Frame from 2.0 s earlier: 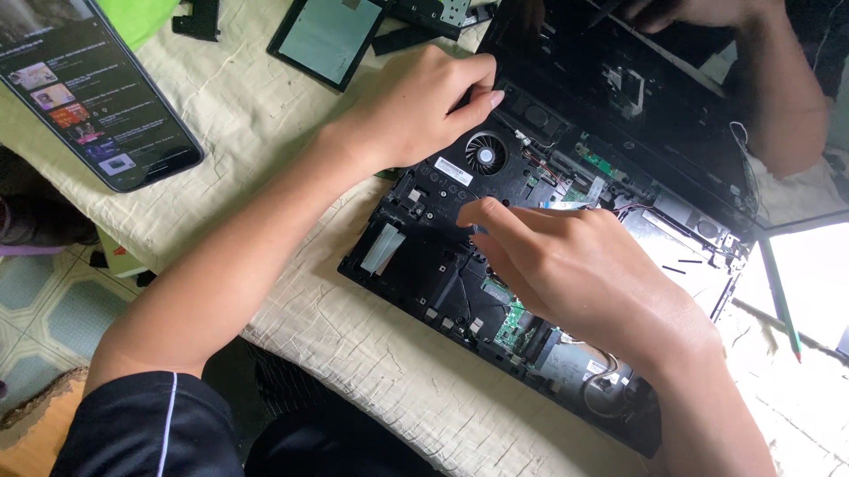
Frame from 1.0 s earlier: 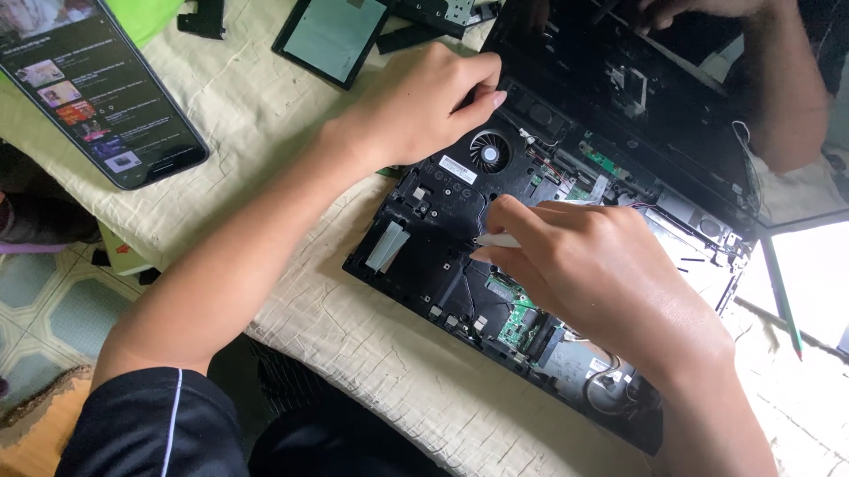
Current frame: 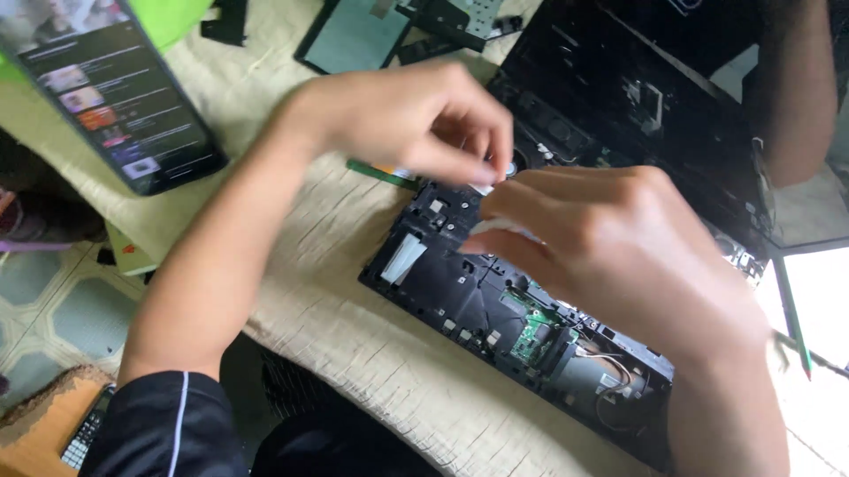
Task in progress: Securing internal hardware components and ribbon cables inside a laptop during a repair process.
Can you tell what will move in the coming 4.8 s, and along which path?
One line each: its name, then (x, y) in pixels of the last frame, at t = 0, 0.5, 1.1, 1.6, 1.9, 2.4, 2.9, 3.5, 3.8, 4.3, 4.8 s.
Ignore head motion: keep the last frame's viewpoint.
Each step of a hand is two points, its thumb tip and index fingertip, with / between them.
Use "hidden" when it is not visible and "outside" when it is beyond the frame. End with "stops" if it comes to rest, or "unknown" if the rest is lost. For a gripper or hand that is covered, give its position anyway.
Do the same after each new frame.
small white-handled screwdriver: (496, 227) (469, 170) (473, 181) (484, 191) (484, 190) (489, 184) (483, 192) (494, 196) (490, 195) (481, 195) (477, 193)
left hand: (493, 187)/(495, 189) (465, 210)/(477, 191) (471, 198)/(481, 198) (465, 201)/(474, 202) (451, 209)/(475, 201) (468, 205)/(467, 203) (468, 216)/(481, 208) (488, 226)/(493, 199) (475, 213)/(478, 203) (483, 217)/(496, 212) (476, 219)/(495, 208)
right hand: (464, 249)/(496, 238) (464, 193)/(511, 199) (466, 196)/(502, 202) (462, 200)/(495, 203) (455, 201)/(507, 203) (446, 203)/(493, 185) (492, 193)/(497, 186) (447, 189)/(525, 220) (445, 203)/(497, 183) (489, 184)/(495, 177) (432, 186)/(488, 189)

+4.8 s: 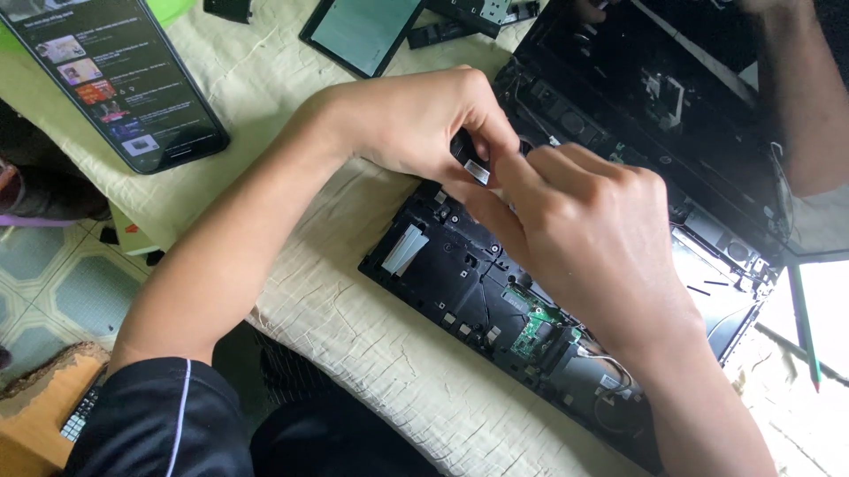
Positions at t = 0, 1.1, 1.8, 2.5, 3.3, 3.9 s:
left hand: (496, 217)/(517, 207) (494, 220)/(510, 220) (488, 237)/(485, 203) (487, 224)/(496, 202) (493, 219)/(490, 198) (478, 222)/(510, 194)
right hand: (452, 180)/(511, 186) (488, 206)/(505, 196) (531, 206)/(507, 214) (501, 189)/(493, 193) (486, 198)/(490, 199) (497, 196)/(514, 204)

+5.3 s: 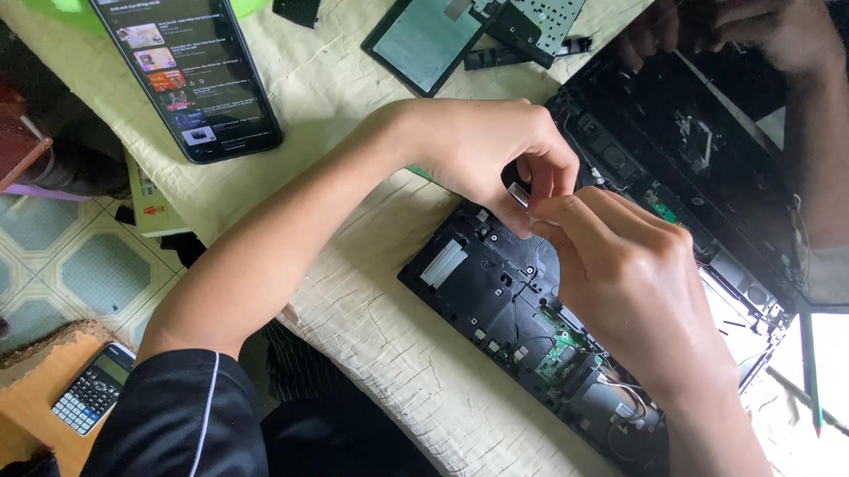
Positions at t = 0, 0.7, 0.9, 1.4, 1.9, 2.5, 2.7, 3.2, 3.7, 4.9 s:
small white-handled screwdriver: (541, 220) (557, 227) (577, 242) (528, 251) (535, 243) (534, 238) (534, 238) (538, 233) (526, 236) (514, 246)
left hand: (526, 242)/(552, 222) (537, 244)/(546, 221) (539, 266)/(539, 240) (511, 267)/(532, 267) (516, 263)/(534, 258) (513, 253)/(535, 250) (513, 253)/(531, 254) (511, 271)/(544, 242) (517, 257)/(528, 250) (502, 264)/(523, 275)
right hand: (553, 214)/(548, 226) (526, 217)/(558, 227) (531, 229)/(558, 228) (541, 261)/(539, 254) (545, 250)/(555, 251) (538, 243)/(550, 247) (534, 245)/(547, 244) (519, 222)/(567, 261) (524, 250)/(533, 226) (543, 266)/(526, 243)

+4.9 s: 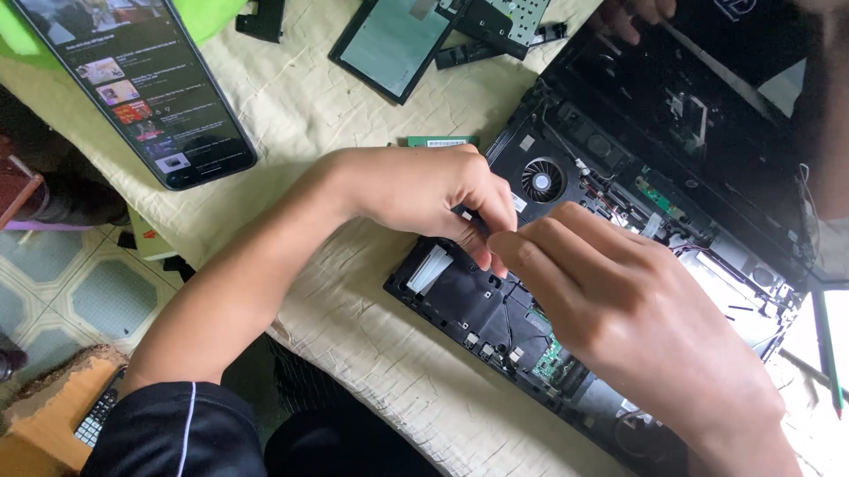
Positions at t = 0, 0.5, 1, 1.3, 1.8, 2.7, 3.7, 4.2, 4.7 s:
small white-handled screwdriver: (492, 248) (494, 242) (505, 236) (504, 243) (501, 247) (495, 254) hidden hidden hidden
left hand: (484, 266)/(506, 275) (496, 274)/(493, 250) (497, 258)/(502, 247) (485, 247)/(515, 252) (492, 283)/(500, 258) (494, 280)/(500, 263) (488, 258)/(495, 268) (502, 277)/(511, 260) (493, 273)/(517, 258)
right hand: (521, 267)/(499, 245) (515, 229)/(514, 216) (473, 244)/(539, 246) (470, 255)/(521, 242) (486, 260)/(500, 269) (542, 251)/(505, 266) (487, 254)/(508, 263) (459, 240)/(506, 271) (506, 271)/(493, 265)

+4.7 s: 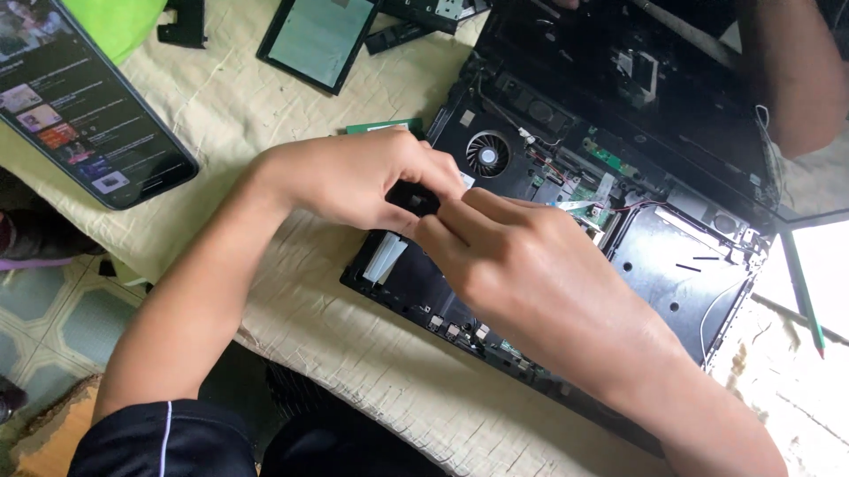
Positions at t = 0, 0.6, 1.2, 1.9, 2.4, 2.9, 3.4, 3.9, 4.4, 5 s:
small white-handled screwdriver: hidden hidden hidden hidden (456, 220) (495, 237) (487, 247) (485, 248) (491, 250) (500, 251)
left hand: (441, 248)/(468, 231) (438, 256)/(454, 235) (449, 247)/(468, 225) (435, 273)/(461, 222) (442, 266)/(450, 226) (444, 240)/(467, 200) (438, 218)/(467, 202) (443, 224)/(467, 198) (463, 233)/(473, 212) (490, 267)/(497, 256)
right hand: (453, 245)/(437, 240) (482, 246)/(456, 238) (497, 232)/(470, 238) (471, 253)/(449, 243) (456, 228)/(449, 213) (527, 261)/(506, 243) (531, 263)/(498, 254) (539, 254)/(513, 263) (481, 264)/(525, 263) (519, 268)/(489, 252)

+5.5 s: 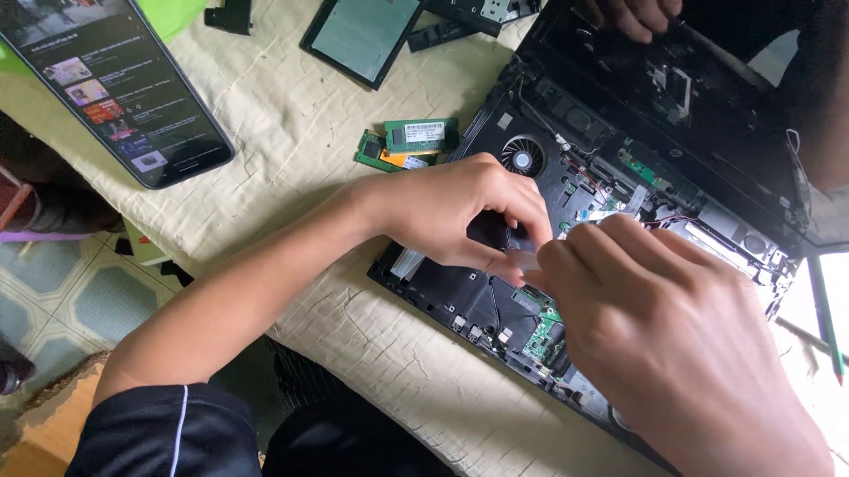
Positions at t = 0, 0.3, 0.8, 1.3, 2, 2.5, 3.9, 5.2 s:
left hand: (527, 289)/(539, 266) (521, 298)/(519, 250) (523, 263)/(523, 266) (533, 269)/(527, 268) (535, 275)/(530, 255) (525, 263)/(526, 265) (530, 263)/(525, 266) (526, 288)/(526, 257)
right hand: (547, 261)/(578, 303) (535, 239)/(576, 272) (517, 259)/(573, 273) (585, 251)/(579, 280) (530, 229)/(572, 277) (552, 269)/(545, 253) (571, 267)/(558, 263) (566, 257)/(553, 252)

